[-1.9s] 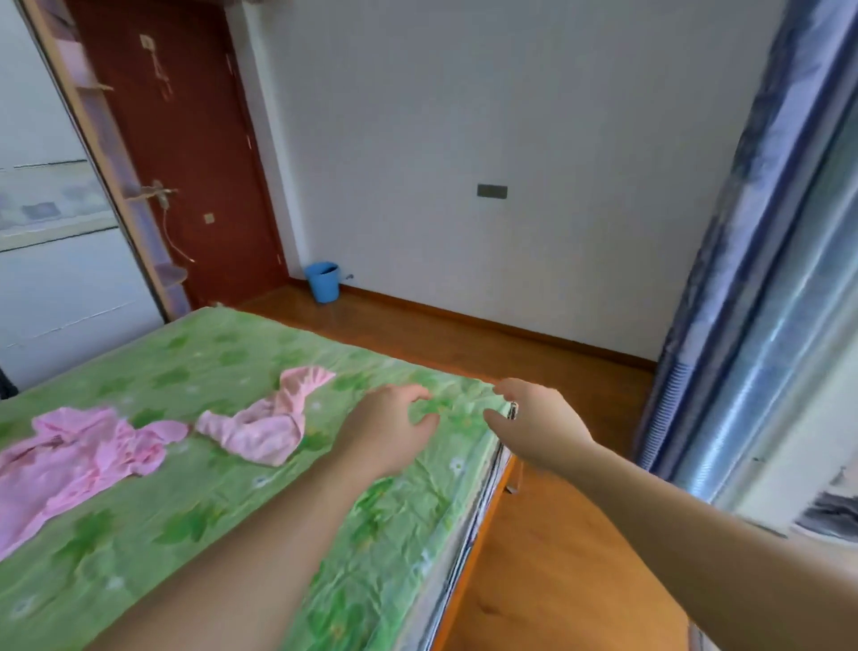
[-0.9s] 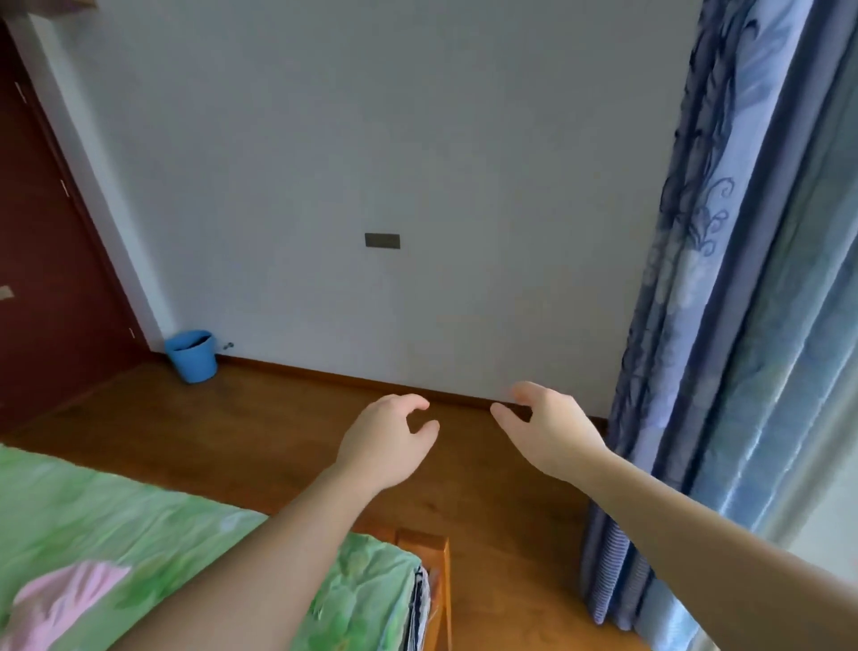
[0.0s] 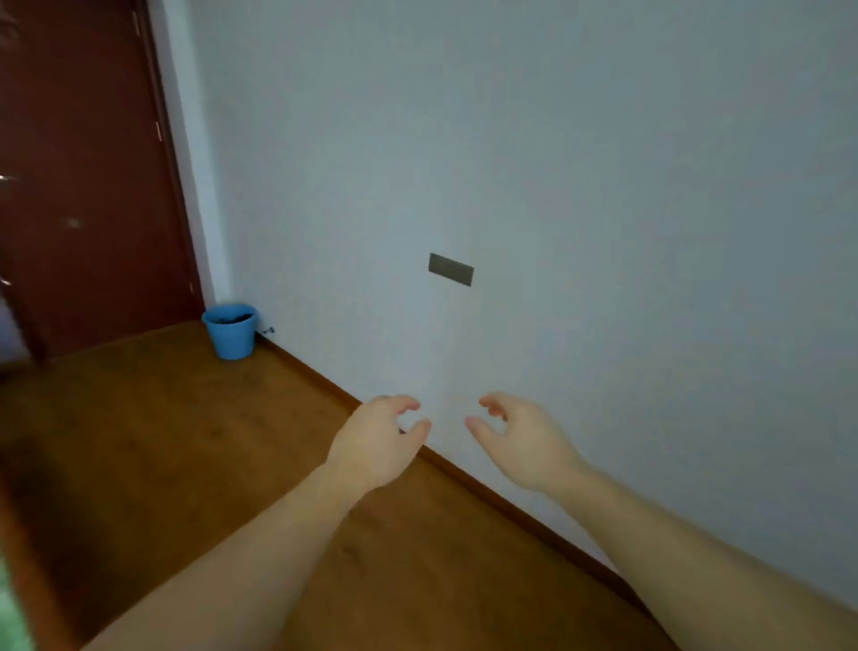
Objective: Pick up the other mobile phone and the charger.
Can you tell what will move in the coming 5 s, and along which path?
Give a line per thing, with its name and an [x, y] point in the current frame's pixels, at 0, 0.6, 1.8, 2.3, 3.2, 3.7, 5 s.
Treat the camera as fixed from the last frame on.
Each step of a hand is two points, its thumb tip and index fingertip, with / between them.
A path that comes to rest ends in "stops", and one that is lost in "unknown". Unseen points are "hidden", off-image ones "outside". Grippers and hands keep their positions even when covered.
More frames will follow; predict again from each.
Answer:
left hand: [429, 416]/[421, 397] [328, 298]/[314, 291] [85, 209]/[74, 210] [5, 173]/outside outside outside outside
right hand: [466, 414]/[478, 397] [358, 279]/[358, 273] [99, 195]/[100, 196] [23, 161]/[22, 163] outside outside outside

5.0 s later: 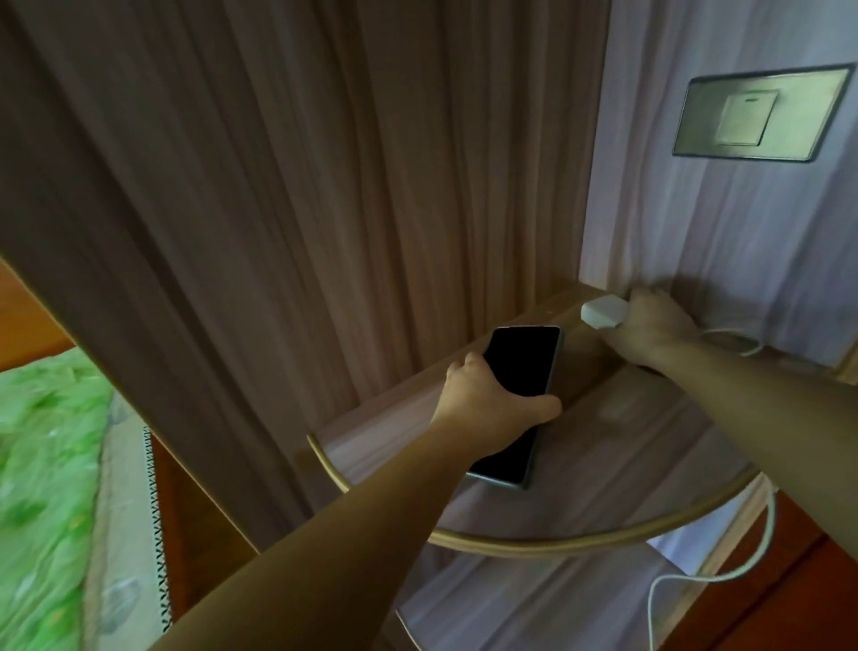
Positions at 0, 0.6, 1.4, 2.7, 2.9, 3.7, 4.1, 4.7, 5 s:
black smartphone: [513, 400] outside hidden hidden hidden hidden hidden hidden hidden
large white charger with cable: [610, 314] [562, 198] hidden hidden hidden hidden hidden hidden hidden
left hand: [559, 405]/[492, 354] [363, 604]/[369, 608] unknown
right hand: [594, 330]/[624, 307] [536, 215]/[565, 256] unknown

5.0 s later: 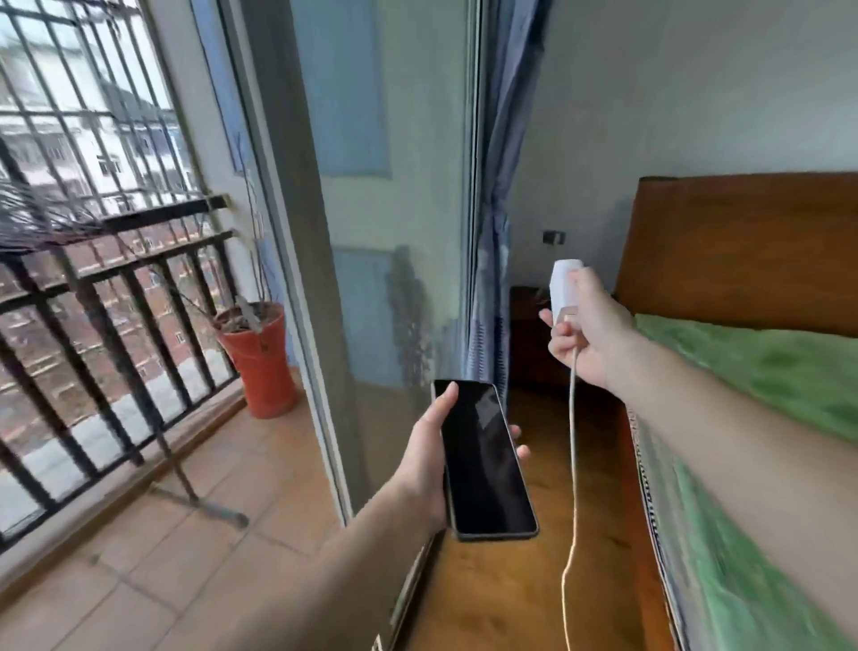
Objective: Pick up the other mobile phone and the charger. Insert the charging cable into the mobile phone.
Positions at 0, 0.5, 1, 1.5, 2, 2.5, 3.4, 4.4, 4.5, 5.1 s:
black smartphone: [484, 459] [561, 305] [571, 246] [577, 232] [576, 235] [570, 207] [552, 223] [569, 238] [566, 236] [558, 240]
large white charger with cable: [566, 289] [616, 208] [604, 182] [590, 170] [603, 158] [592, 225] [587, 213] [588, 228] stops
left hand: [464, 386]/[508, 423] [551, 267]/[575, 294] [563, 222]/[581, 240] [567, 210]/[584, 228] [573, 214]/[591, 232] [565, 190]/[579, 204] [551, 207]/[562, 223] [560, 225]/[576, 235] [558, 223]/[574, 233] [555, 225]/[566, 243]
right hand: [560, 274]/[557, 296] [614, 200]/[610, 210] [603, 178]/[601, 186] [589, 168]/[586, 174] [601, 156]/[598, 165] [585, 223]/[587, 232] [583, 214]/[579, 218] [588, 229]/[582, 234] [587, 232]/[582, 237] [580, 228]/[577, 231]

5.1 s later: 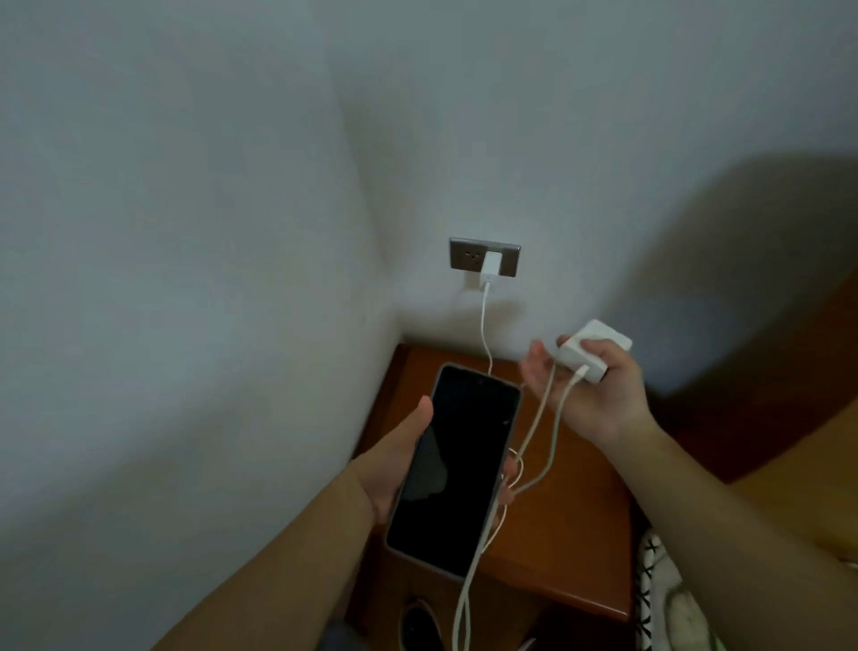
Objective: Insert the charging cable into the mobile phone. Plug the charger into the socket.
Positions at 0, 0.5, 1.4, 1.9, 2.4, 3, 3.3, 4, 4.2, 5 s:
black smartphone: [454, 470] [459, 386] [448, 401] [435, 380] [464, 298] [458, 318] [435, 335] [382, 444] [383, 460] [398, 455]
large white charger with cable: [594, 349] [575, 388] [558, 373] [623, 324] [588, 380] [584, 390] [547, 411] [506, 438] [468, 423] [425, 393]
left hand: [441, 401]/[501, 435] [423, 325]/[503, 353] [392, 315]/[516, 361] [384, 302]/[499, 340] [401, 243]/[475, 258] [398, 260]/[474, 275] [416, 281]/[457, 296] [394, 429]/[387, 423] [392, 447]/[387, 439] [402, 462]/[381, 442]
right hand: [570, 346]/[556, 341] [554, 420]/[530, 403] [531, 401]/[491, 369] [594, 340]/[549, 313] [559, 412]/[508, 376] [558, 417]/[505, 383] [519, 439]/[477, 399] [477, 455]/[479, 427] [450, 424]/[453, 413] [420, 394]/[419, 388]

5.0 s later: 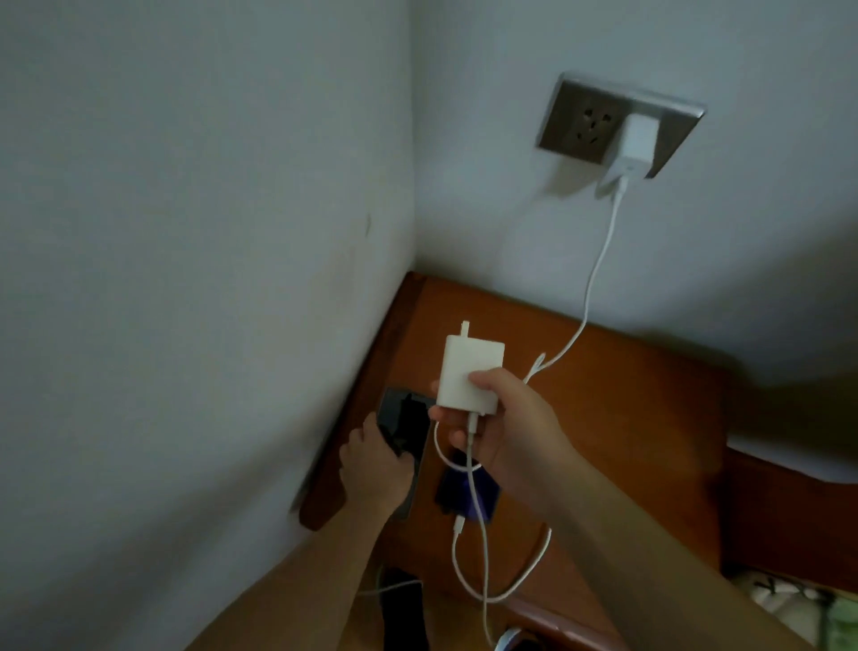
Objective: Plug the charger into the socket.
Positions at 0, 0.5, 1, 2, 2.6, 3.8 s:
black smartphone: [401, 443] [441, 400] hidden hidden hidden hidden
large white charger with cable: [471, 373] [546, 222] [572, 156] [582, 159] [596, 160] [601, 111]
left hand: [404, 451]/[374, 417] [511, 223]/[544, 249] [547, 169]/[583, 203] [553, 195]/[564, 225] [574, 195]/[604, 184] [568, 153]/[588, 154]
right hand: [464, 376]/[458, 363] [551, 221]/[528, 220] [536, 136]/[585, 192] [547, 156]/[588, 174] [558, 161]/[594, 199] [561, 134]/[605, 124]

